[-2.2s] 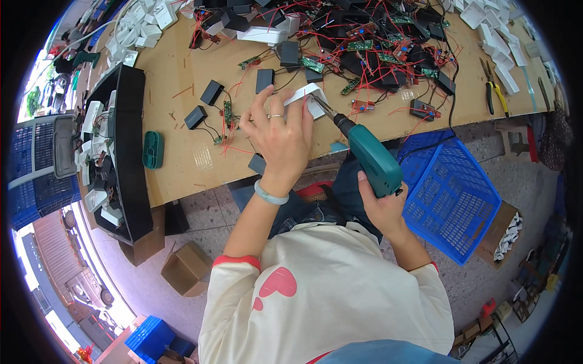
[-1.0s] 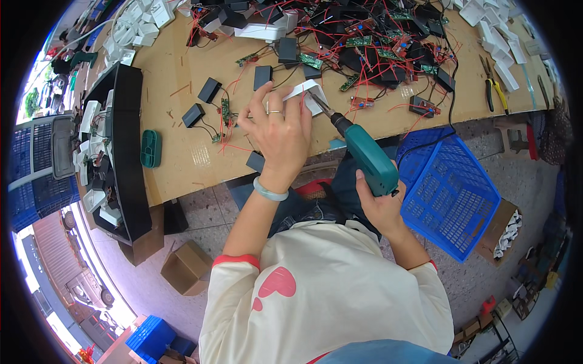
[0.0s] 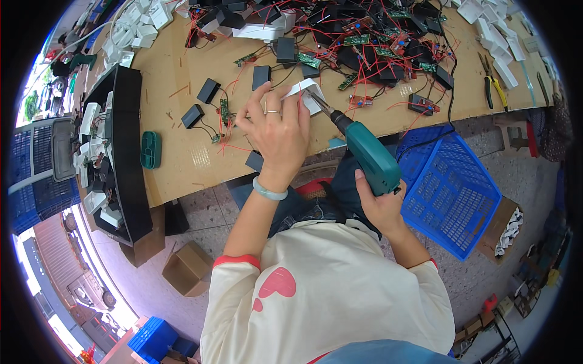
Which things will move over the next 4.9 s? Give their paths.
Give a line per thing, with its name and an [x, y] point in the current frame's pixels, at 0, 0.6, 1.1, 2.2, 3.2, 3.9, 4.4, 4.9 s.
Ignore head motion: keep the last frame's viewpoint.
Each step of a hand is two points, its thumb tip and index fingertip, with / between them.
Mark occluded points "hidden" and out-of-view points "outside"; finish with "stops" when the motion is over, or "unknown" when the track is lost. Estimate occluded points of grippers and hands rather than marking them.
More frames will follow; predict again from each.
green soldering gun: [370, 155] [369, 154] [373, 158] [390, 173] [375, 166] [370, 164] stops
right hand: [357, 174]/[365, 160] [358, 173]/[367, 159] [359, 176]/[368, 162] [368, 192]/[373, 183] [360, 186]/[369, 172] [353, 184]/[365, 170] stops

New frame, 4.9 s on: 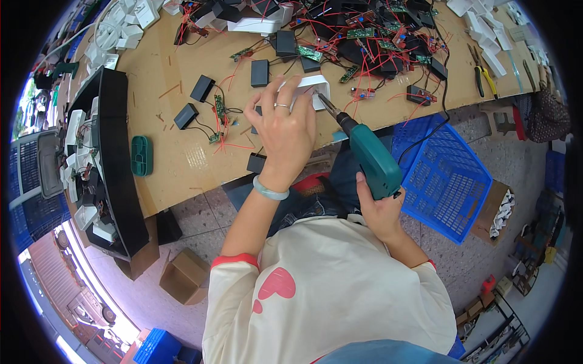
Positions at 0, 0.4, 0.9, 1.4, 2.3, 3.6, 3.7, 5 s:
green soldering gun: [373, 157] [373, 159] [387, 169] [408, 173] [423, 163] [418, 122] [418, 123] [431, 146]
white plastic housing: [308, 93] [308, 93] [308, 93] [307, 92] [127, 101] hidden hidden hidden
white plastic housing: hidden hidden hidden hidden hidden [156, 67] [152, 78] [257, 78]
white plastic housing: hidden hidden hidden hidden hidden [165, 63] [176, 97] [176, 97]
black box with wired circuit board: [256, 120] [255, 119] [255, 120] [237, 115] [204, 108] hidden hidden hidden
left hand: [308, 102]/[308, 97] [307, 102]/[308, 100] [308, 103]/[308, 100] [308, 100]/[305, 97] [118, 115]/[120, 103] [157, 74]/[153, 67] [154, 85]/[150, 71] [141, 116]/[145, 113]
right hand: [358, 178]/[367, 165] [358, 179]/[368, 164] [364, 186]/[372, 178] [380, 188]/[389, 174] [392, 178]/[401, 159] [389, 141]/[393, 127] [387, 141]/[392, 124] [397, 164]/[406, 139]

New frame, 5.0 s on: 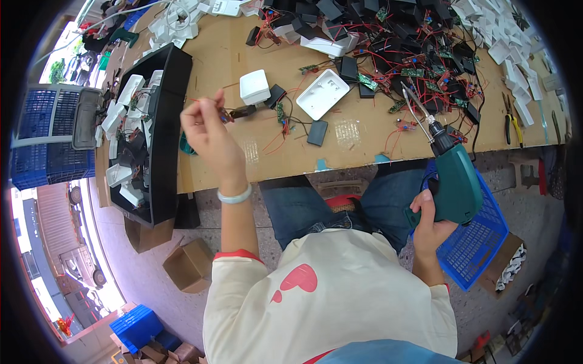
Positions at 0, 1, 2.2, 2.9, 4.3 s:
green soldering gun: [456, 180] [412, 185] [404, 161] [401, 153] [398, 154]
white plastic housing: [322, 94] [343, 100] stops
black box with wired circuit board: [242, 112] [273, 128] stops
left hand: [212, 97]/[215, 96] [338, 108]/[336, 102] [338, 103]/[337, 99] [342, 105]/[339, 99] [341, 107]/[339, 99]
right hand: [426, 191]/[436, 171] [394, 199]/[403, 187] [388, 178]/[400, 161] [387, 171]/[397, 157] [388, 172]/[396, 158]

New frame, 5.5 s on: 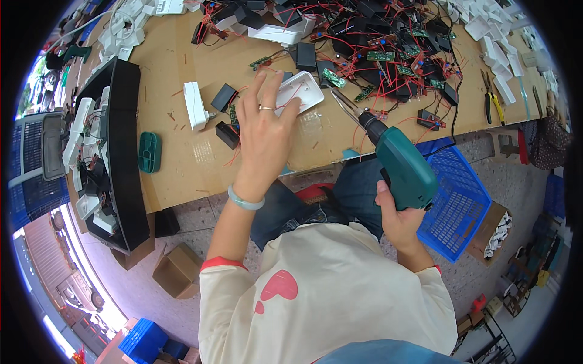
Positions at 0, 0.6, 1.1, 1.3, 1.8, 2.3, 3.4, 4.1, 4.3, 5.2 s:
green soldering gun: [404, 166] [386, 160] [377, 150] [376, 148] [376, 148] [374, 149] [374, 150] [381, 151] [406, 158] [387, 145]
left hand: [293, 111]/[292, 105] [302, 102]/[296, 94] [302, 99]/[295, 94] [302, 100]/[297, 94] [305, 101]/[297, 93] [305, 101]/[298, 94] [306, 102]/[299, 95] [305, 101]/[298, 95] [303, 99]/[300, 96] [304, 100]/[301, 102]
right hand: [378, 184]/[384, 172] [368, 179]/[375, 166] [362, 172]/[371, 158] [361, 169]/[371, 157] [361, 171]/[371, 158] [362, 171]/[371, 157] [362, 174]/[371, 159] [367, 176]/[375, 160] [380, 182]/[386, 169] [373, 167]/[377, 157]

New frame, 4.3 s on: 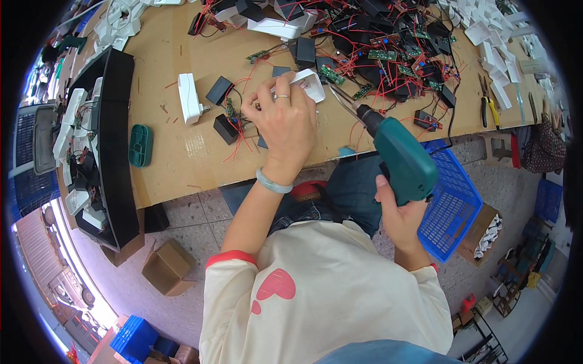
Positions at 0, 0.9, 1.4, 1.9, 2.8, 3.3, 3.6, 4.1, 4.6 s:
green soldering gun: [404, 157] [385, 144] [377, 140] [377, 141] [407, 153] [422, 161] [422, 159] [424, 151] [422, 156]
white plastic housing: [304, 87] [297, 87] [298, 88] [298, 88] [300, 88] [302, 87] [287, 84] [39, 161] [83, 151]
left hand: [301, 94]/[298, 91] [302, 95]/[298, 98] [303, 99]/[297, 91] [303, 97]/[298, 89] [303, 98]/[297, 90] [300, 96]/[292, 92] [284, 90]/[276, 86] [37, 164]/[41, 155] [168, 104]/[179, 77]
right hand: [377, 181]/[383, 168] [369, 165]/[374, 155] [366, 165]/[371, 150] [365, 167]/[371, 152] [384, 176]/[390, 160] [395, 180]/[402, 162] [395, 179]/[401, 162] [397, 172]/[401, 158] [392, 176]/[397, 160]

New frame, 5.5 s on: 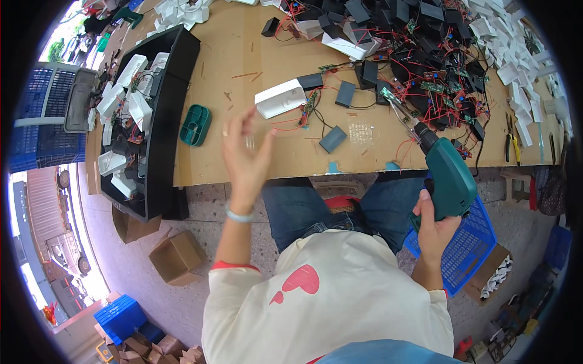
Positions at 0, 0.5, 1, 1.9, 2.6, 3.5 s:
green soldering gun: [449, 175] [443, 173] [449, 178] [415, 176] [395, 156] [372, 152]
white plastic housing: [280, 98] [280, 98] [280, 98] [280, 98] [304, 100] [305, 104]
black box with wired circuit board: [310, 82] hidden hidden [242, 153] [259, 137] [260, 137]
left hand: [270, 132]/[255, 105] [274, 107]/[281, 107] [201, 89]/[205, 90] [287, 125]/[284, 121] [303, 106]/[298, 99] [308, 111]/[303, 108]
right hand: [424, 191]/[428, 182] [415, 193]/[421, 182] [418, 194]/[426, 179] [371, 197]/[388, 184] [371, 181]/[383, 179] [359, 176]/[368, 161]

